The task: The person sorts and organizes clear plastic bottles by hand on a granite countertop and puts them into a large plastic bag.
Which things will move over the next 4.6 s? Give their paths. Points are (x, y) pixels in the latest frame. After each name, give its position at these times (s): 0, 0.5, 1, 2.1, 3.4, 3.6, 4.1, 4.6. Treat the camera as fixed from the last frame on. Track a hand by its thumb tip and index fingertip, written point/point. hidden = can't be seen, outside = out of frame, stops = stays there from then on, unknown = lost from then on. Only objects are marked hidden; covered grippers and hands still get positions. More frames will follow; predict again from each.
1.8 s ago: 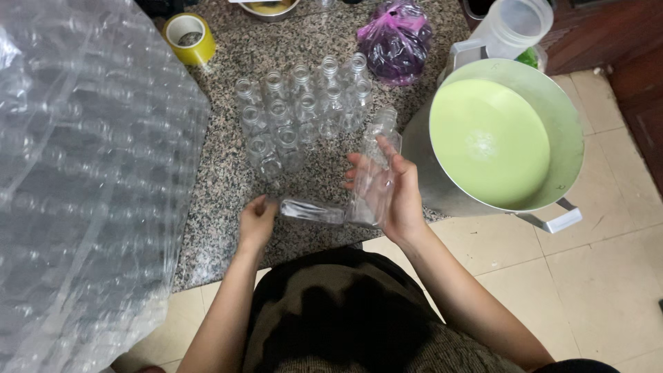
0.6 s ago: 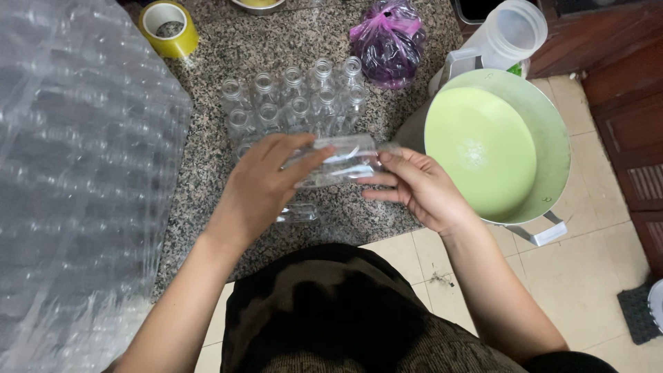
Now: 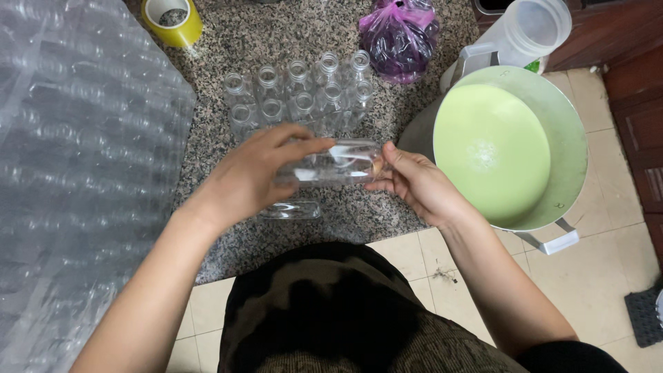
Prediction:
clear plastic bottle: (331, 164) (318, 177) (312, 164) (298, 152) (300, 170) (306, 167) (345, 164) (306, 152)
clear plastic bottle: (288, 210) (288, 210) (288, 210) (288, 210) (288, 210) (288, 210) (288, 210) (268, 225)
left hand: (300, 193)/(333, 145) (300, 210)/(324, 146) (292, 146)/(299, 141) (263, 118)/(277, 138) (256, 138)/(273, 153) (270, 158)/(279, 158) (296, 223)/(290, 189) (239, 242)/(244, 210)
right hand: (391, 141)/(366, 164) (389, 158)/(365, 186) (382, 146)/(353, 169) (371, 142)/(349, 159) (365, 155)/(340, 169) (366, 154)/(352, 160) (359, 167)/(367, 137) (309, 157)/(314, 130)

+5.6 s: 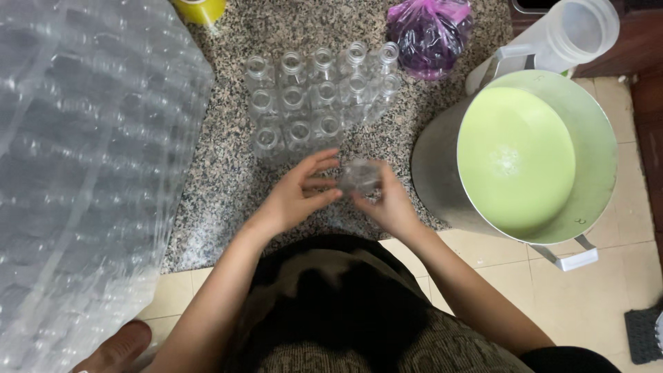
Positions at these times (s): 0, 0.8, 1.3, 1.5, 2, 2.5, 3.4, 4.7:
clear plastic bottle: (355, 178) (403, 171) (411, 165) (395, 159) (379, 168) (380, 167) (357, 173) (391, 166)
left hand: (335, 197)/(333, 154) (363, 221)/(359, 158) (365, 188)/(365, 139) (349, 181)/(358, 133) (346, 186)/(355, 138) (370, 205)/(357, 158) (311, 145)/(334, 158) (344, 178)/(346, 171)
right hand: (354, 199)/(364, 166) (414, 202)/(407, 159) (476, 187)/(470, 162) (467, 163)/(433, 159) (445, 148)/(410, 176) (439, 151)/(422, 150) (423, 158)/(404, 163) (433, 146)/(434, 152)

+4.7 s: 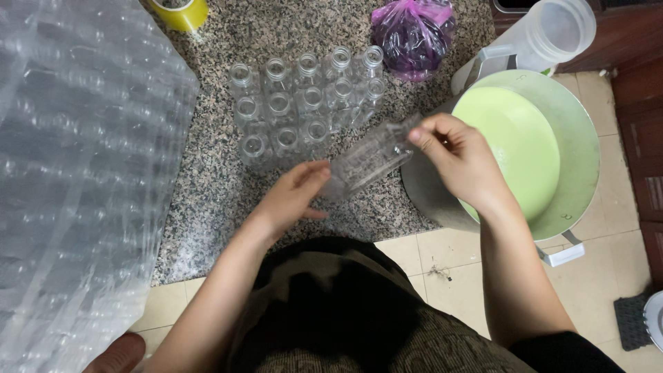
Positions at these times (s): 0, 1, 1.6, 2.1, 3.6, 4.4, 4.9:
clear plastic bottle: (371, 159) (338, 125) (345, 131) (334, 127) stops
clear plastic bottle: hidden hidden hidden hidden hidden outside (188, 101)
left hand: (325, 173)/(328, 165) (287, 177)/(218, 158) (285, 164)/(237, 147) (285, 170)/(232, 150) (43, 281)/outside (75, 262)/outside outside
right hand: (412, 137)/(413, 142) (339, 134)/(359, 94) (336, 155)/(355, 131) (340, 161)/(357, 136) outside outside (273, 54)/(235, 50)

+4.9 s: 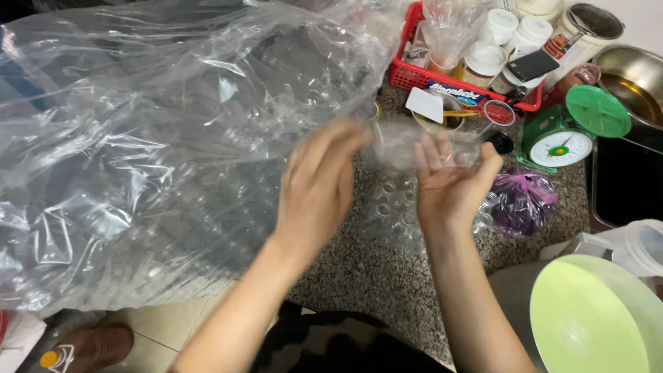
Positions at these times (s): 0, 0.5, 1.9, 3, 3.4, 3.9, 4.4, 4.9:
clear plastic bottle: (420, 148) (382, 198) (359, 201) (404, 255) (479, 254) (467, 230) (464, 220) (479, 217)
clear plastic bottle: hidden hidden hidden hidden (361, 219) (406, 236) (412, 237) (411, 248)
clear plastic bottle: hidden hidden hidden (319, 188) (321, 229) hidden hidden hidden
left hand: (347, 156)/(364, 133) (302, 120)/(315, 67) (357, 134)/(390, 80) (434, 193)/(460, 172) (369, 208)/(379, 178) (405, 239)/(415, 216) (411, 240)/(420, 223) (411, 252)/(426, 236)
right hand: (495, 142)/(462, 135) (413, 145)/(401, 147) (374, 140)/(369, 136) (389, 207)/(396, 172) (493, 227)/(491, 215) (465, 231)/(480, 215) (452, 225)/(482, 212) (398, 262)/(423, 231)

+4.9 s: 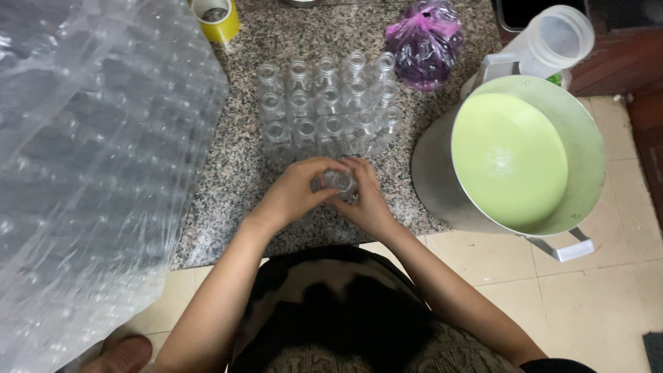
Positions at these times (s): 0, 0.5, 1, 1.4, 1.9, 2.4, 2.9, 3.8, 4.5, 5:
clear plastic bottle: (337, 186) (318, 174) (318, 164) (294, 166) stops
clear plastic bottle: hidden (283, 174) (288, 170) (268, 170) stops
clear plastic bottle: hidden hidden hidden hidden hidden hidden hidden outside (279, 244) (327, 191)
clear plastic bottle: hidden hidden hidden hidden hidden hidden hidden outside (256, 223) (267, 226)
left hand: (333, 195)/(342, 171) (303, 169)/(292, 151) (309, 181)/(259, 148) (294, 187)/(236, 170) (75, 252)/(62, 245) outside (23, 286)/outside (45, 258)/(10, 239) (274, 257)/(250, 215) (280, 239)/(258, 211)
right hand: (334, 201)/(345, 160) (311, 190)/(328, 155) (314, 185)/(332, 159) (324, 189)/(338, 157) (137, 194)/(114, 197) outside outside (88, 199)/(84, 155) (325, 253)/(321, 237) (332, 195)/(339, 169)

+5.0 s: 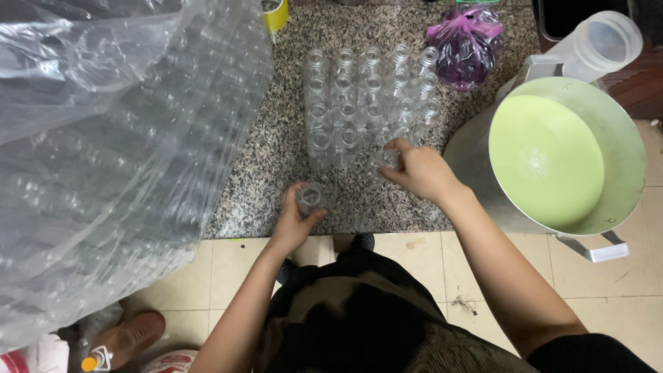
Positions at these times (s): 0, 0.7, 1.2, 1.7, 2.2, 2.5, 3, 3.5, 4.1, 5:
clear plastic bottle: (383, 166) (380, 148) (377, 140) (377, 140) (377, 140) (377, 140) (377, 140) (377, 140) hidden hidden
clear plastic bottle: (312, 199) (318, 198) (321, 198) (341, 199) (402, 168) (402, 150) (404, 165) (398, 165) (306, 171) (94, 69)
left hand: (323, 212)/(305, 184) (327, 212)/(310, 183) (330, 212)/(311, 183) (348, 214)/(333, 181) (367, 198)/(370, 164) (369, 193)/(368, 159) (367, 196)/(367, 177) (349, 190)/(348, 175) (238, 198)/(239, 176) (182, 213)/(188, 196)
right hand: (383, 172)/(392, 149) (375, 157)/(396, 142) (365, 170)/(388, 147) (379, 194)/(385, 159) (403, 184)/(413, 149) (401, 164)/(413, 131) (418, 170)/(418, 159) (433, 152)/(410, 167) (350, 153)/(343, 145) (108, 73)/(77, 27)

